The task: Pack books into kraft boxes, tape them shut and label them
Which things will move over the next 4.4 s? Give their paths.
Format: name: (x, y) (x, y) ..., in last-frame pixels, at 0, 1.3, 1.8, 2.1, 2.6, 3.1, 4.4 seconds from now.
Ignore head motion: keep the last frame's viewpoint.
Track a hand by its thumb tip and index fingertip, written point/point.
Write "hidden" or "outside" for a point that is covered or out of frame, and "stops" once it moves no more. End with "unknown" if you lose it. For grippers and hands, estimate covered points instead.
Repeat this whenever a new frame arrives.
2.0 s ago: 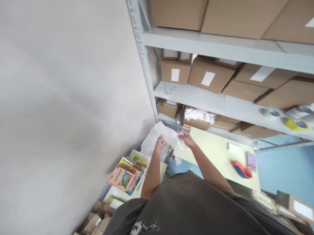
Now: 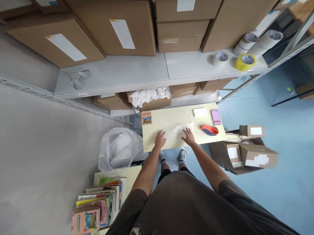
small orange picture book: (147, 118) (145, 118) (154, 128) (160, 135) (161, 135) (163, 133) (170, 133)
left hand: (166, 139)/(166, 133) (145, 123)/(143, 121) unknown
right hand: (182, 137)/(183, 129) (151, 125)/(150, 120) unknown

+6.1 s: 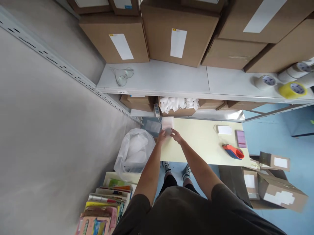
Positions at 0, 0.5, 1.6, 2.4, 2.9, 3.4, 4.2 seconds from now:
left hand: (167, 135)/(167, 130) (169, 136)/(169, 130) (178, 185)/(172, 176) outside outside outside unknown
right hand: (169, 134)/(169, 128) (186, 140)/(186, 131) (198, 167)/(192, 157) outside outside outside outside

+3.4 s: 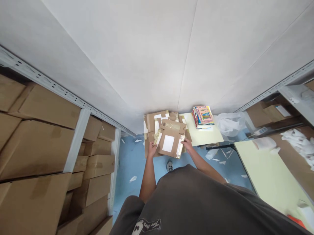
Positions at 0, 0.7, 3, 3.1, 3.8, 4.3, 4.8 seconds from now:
kraft box with white label: (170, 139) (252, 138) outside outside outside outside outside
right hand: (180, 141)/(180, 139) (244, 140)/(240, 133) (289, 190)/(291, 185) (274, 185)/(279, 178) (313, 203)/(306, 197) outside/(306, 194) (302, 193)/(295, 190)

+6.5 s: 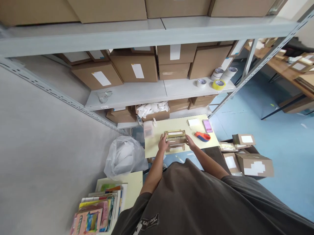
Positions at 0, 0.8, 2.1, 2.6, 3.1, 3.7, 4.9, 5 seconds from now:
red and blue tape dispenser: (203, 136) (203, 136) (207, 134) (180, 134) (181, 134) (181, 133) (187, 133) (186, 133)
left hand: (170, 141)/(167, 133) (166, 135)/(165, 133) (168, 136)/(165, 134) unknown
right hand: (186, 134)/(184, 134) (180, 133)/(182, 132) (206, 136)/(209, 131) (183, 135)/(179, 131) (184, 135)/(181, 132) (184, 134)/(180, 131) (188, 133)/(188, 131) (188, 133)/(188, 131)

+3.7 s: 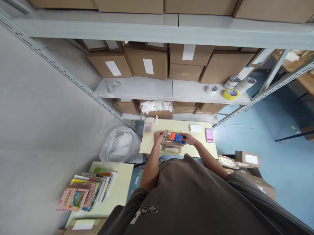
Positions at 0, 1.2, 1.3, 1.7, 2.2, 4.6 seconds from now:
kraft box with white label: (172, 143) (173, 140) (173, 141) (174, 138) (175, 138) (177, 134)
red and blue tape dispenser: (177, 138) (184, 139) (184, 139) (194, 140) (188, 140) (203, 148)
left hand: (165, 131)/(166, 133) (162, 135)/(159, 134) (163, 133)/(161, 132) (167, 133)/(166, 133) (167, 134)/(166, 134) (169, 144)/(165, 136)
right hand: (180, 140)/(178, 136) (185, 139)/(186, 137) (185, 139)/(186, 137) (194, 141)/(196, 138) (186, 141)/(188, 140) (188, 147)/(187, 138)

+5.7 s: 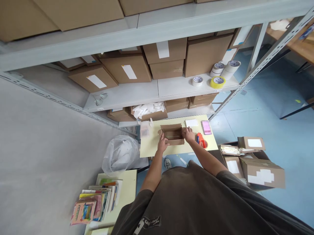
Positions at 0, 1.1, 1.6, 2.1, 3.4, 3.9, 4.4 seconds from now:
white foam wrapping sheet: (145, 129) (145, 129) (145, 130) (144, 131) (173, 126) (172, 130) (171, 134)
left hand: (169, 145)/(168, 142) (168, 143)/(166, 138) (143, 136)/(141, 133) (140, 136)/(140, 136) (169, 131)/(168, 129) (164, 141)/(164, 135) (166, 137)/(162, 130)
right hand: (183, 133)/(183, 129) (180, 132)/(180, 125) (150, 134)/(149, 129) (145, 138)/(145, 134) unknown

